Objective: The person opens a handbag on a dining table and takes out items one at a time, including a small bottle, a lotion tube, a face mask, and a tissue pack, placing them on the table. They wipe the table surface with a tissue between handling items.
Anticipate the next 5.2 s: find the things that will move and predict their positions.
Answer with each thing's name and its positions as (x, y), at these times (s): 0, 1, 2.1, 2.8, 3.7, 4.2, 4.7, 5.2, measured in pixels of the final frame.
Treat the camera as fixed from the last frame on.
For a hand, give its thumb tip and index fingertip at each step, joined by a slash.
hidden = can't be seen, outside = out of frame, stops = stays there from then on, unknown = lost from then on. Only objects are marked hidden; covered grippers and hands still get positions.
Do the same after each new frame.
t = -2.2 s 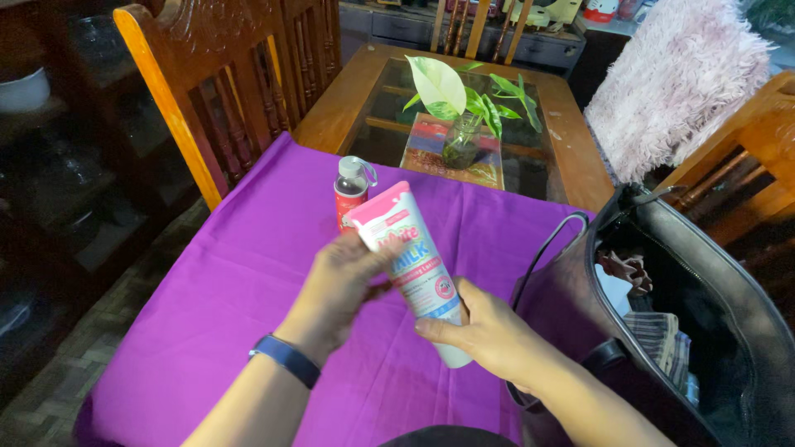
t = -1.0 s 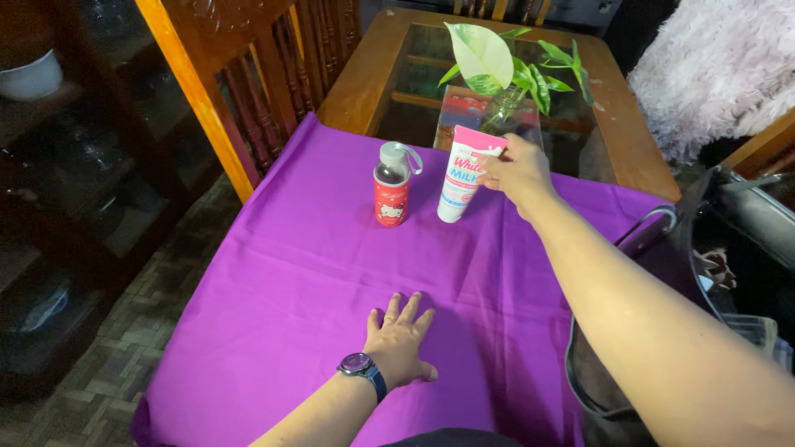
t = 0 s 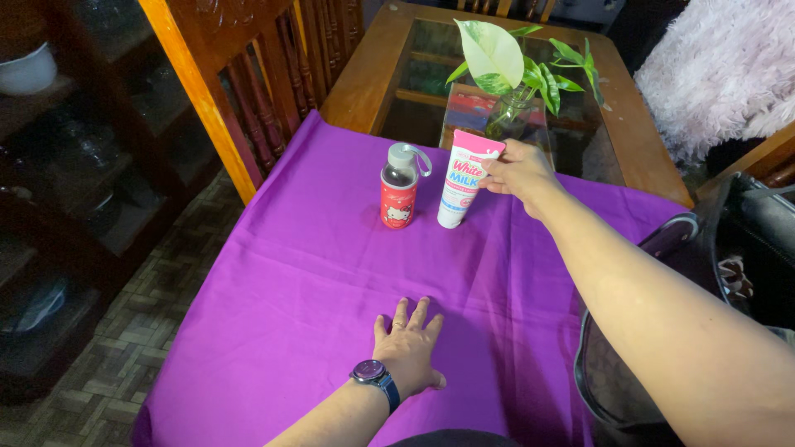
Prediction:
folded plaid handkerchief: (775, 352) (775, 352) (780, 359) outside (787, 345) (552, 391) (457, 394) (448, 388)
dark brown handbag: (718, 286) (718, 286) outside outside (760, 358) stops
left hand: (442, 390)/(438, 315) (441, 388)/(437, 313) (775, 383)/outside outside (619, 238)/(620, 217) (432, 339)/(439, 323) (378, 354)/(378, 327) (438, 388)/(414, 334)
right hand: (485, 163)/(481, 156) (502, 201)/(508, 171) outside/(764, 369) outside (761, 356)/(735, 322) (590, 376)/(565, 345) (493, 383)/(479, 348) (438, 444)/(457, 358)

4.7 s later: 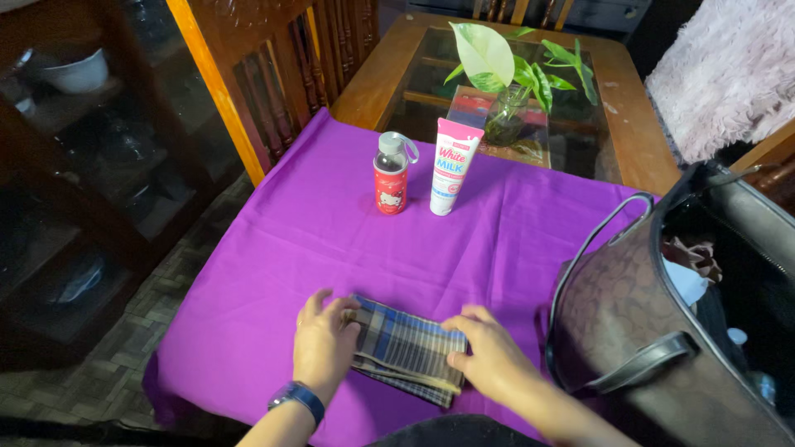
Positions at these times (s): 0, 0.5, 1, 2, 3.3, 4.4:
folded white tissue: (686, 281) (686, 281) (686, 281) (651, 266) (691, 235) (486, 272)
left hand: (352, 321)/(353, 297) (403, 354)/(388, 307) (421, 348)/(395, 297) (513, 342)/(509, 340) (653, 291)/(577, 219) (465, 273)/(465, 250)
right hand: (454, 353)/(445, 322) (402, 408)/(429, 333) (444, 387)/(487, 329) (668, 280)/(640, 251) (746, 222)/(737, 177) (523, 284)/(509, 261)

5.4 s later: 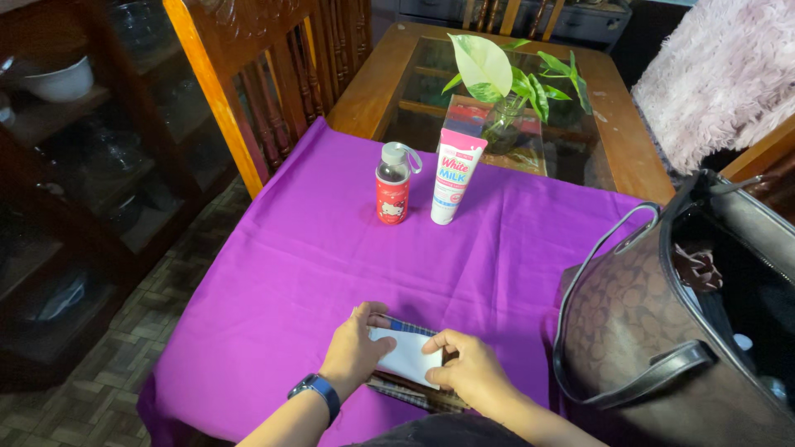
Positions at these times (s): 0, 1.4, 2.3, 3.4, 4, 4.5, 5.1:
folded white tissue: (406, 354) (403, 347) (404, 349) (423, 361) stops
blue surgical face mask: (707, 324) (707, 324) (707, 324) (707, 324) (707, 324) (707, 324) (706, 343)
dark brown handbag: (677, 323) (677, 323) (677, 323) (750, 362) (751, 361) (745, 356) (738, 357)
left hand: (392, 342)/(383, 308) (440, 409)/(432, 341) (432, 419)/(428, 357) (671, 341)/(705, 332) (664, 340)/(703, 336) stops
right hand: (428, 376)/(427, 352) (438, 383)/(443, 341) (455, 371)/(447, 340) (765, 377)/(734, 366) (713, 309)/(700, 286) (643, 303)/(631, 262) (633, 299)/(622, 297)

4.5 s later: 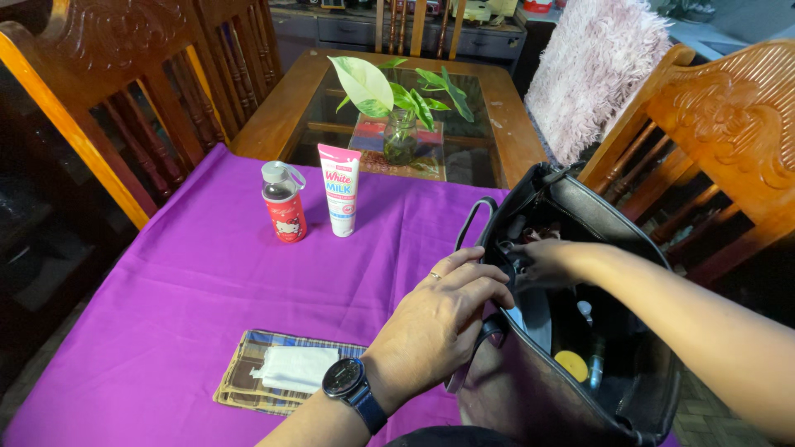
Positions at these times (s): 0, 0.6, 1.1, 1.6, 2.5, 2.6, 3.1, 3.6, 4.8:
blue surgical face mask: (532, 310) (529, 310) (558, 261) (485, 238) (285, 366) (282, 366) (273, 358) (283, 343) (251, 325)
pale grey-white face mask: hidden hidden (606, 283) (534, 170) (323, 340) (321, 340) (310, 338) (352, 373) (336, 304)
dark brown handbag: (568, 317) (564, 318) (565, 334) (505, 295) stops
left hand: (482, 318)/(503, 303) (480, 318)/(503, 306) (497, 300)/(499, 262) (482, 218)/(489, 209) (280, 357)/(252, 341) (267, 360)/(233, 335) (268, 358)/(282, 334) (322, 337)/(318, 333) (267, 320)/(263, 315)
right hand: (520, 284)/(511, 249) (513, 283)/(507, 282) (575, 211)/(560, 195) (498, 209)/(500, 158) (357, 367)/(356, 318) (354, 365)/(349, 326) (353, 370)/(340, 352) (354, 310)/(350, 301) (348, 303)/(351, 289)

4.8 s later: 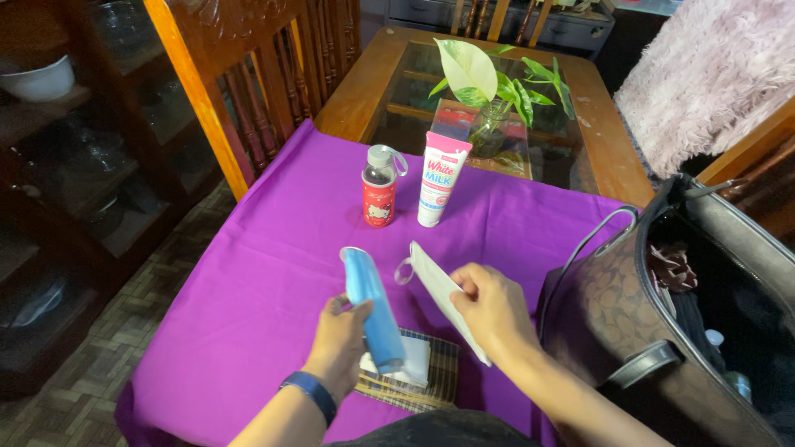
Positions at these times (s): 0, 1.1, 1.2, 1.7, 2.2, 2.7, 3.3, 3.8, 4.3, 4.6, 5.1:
blue surgical face mask: (373, 308) hidden hidden hidden (306, 211) (309, 206) stops
pale grey-white face mask: (446, 298) (428, 328) (433, 325) (322, 271) (308, 247) (313, 234) (303, 240) stops
dark brown handbag: (671, 323) (671, 323) (671, 323) (671, 323) (671, 323) (671, 323) (671, 323) (671, 323) (745, 360) (735, 358) (733, 355)
left hand: (369, 302)/(358, 295) (420, 315)/(431, 314) (427, 330)/(433, 315) (307, 287)/(300, 268) (290, 255)/(279, 237) (310, 249)/(307, 228) (361, 261)/(354, 239) (526, 308)/(528, 298) (753, 318)/(718, 327) (684, 330)/(629, 329) (659, 327)/(611, 331)
right hand: (454, 297)/(456, 283) (430, 277)/(433, 270) (431, 273)/(436, 267) (422, 280)/(415, 281) (413, 317)/(404, 319) (413, 324)/(404, 326) (425, 332)/(416, 329) (596, 305)/(569, 292) (665, 339)/(646, 348) (683, 382)/(611, 354) (657, 358)/(620, 344)

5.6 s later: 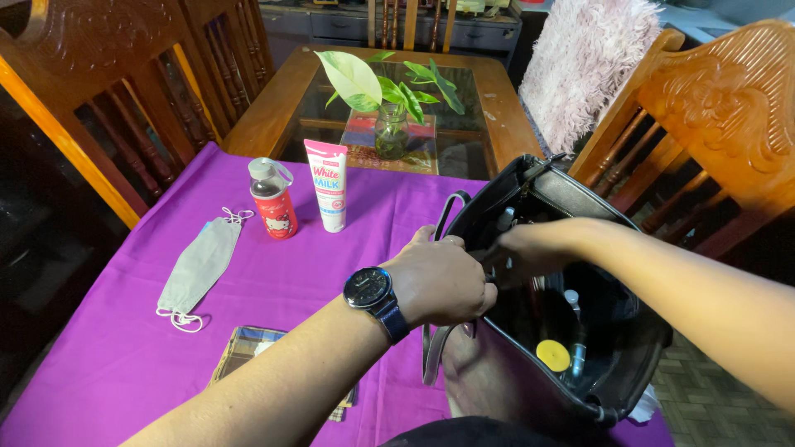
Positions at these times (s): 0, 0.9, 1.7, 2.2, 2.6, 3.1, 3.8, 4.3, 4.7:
white bottle with gold cap: (553, 356) hidden (526, 233) (436, 240) (383, 279) (353, 272) (312, 246) (349, 207) (346, 201)
dark brown handbag: (556, 304) (556, 304) (543, 289) stops
left hand: (479, 294)/(455, 306) (483, 298)/(458, 308) (535, 287)/(517, 232) (444, 253)/(442, 249) (351, 257)/(395, 296) (367, 307)/(366, 289) (313, 292)/(306, 253) (290, 313)/(289, 285) (286, 323)/(287, 295)
right hand: (507, 288)/(482, 276) (590, 355)/(562, 343) (522, 192)/(525, 169) (462, 157)/(438, 154) (382, 241)/(391, 196) (369, 244)/(375, 203) (316, 235)/(331, 206) (353, 200)/(363, 179) (362, 190)/(363, 166)

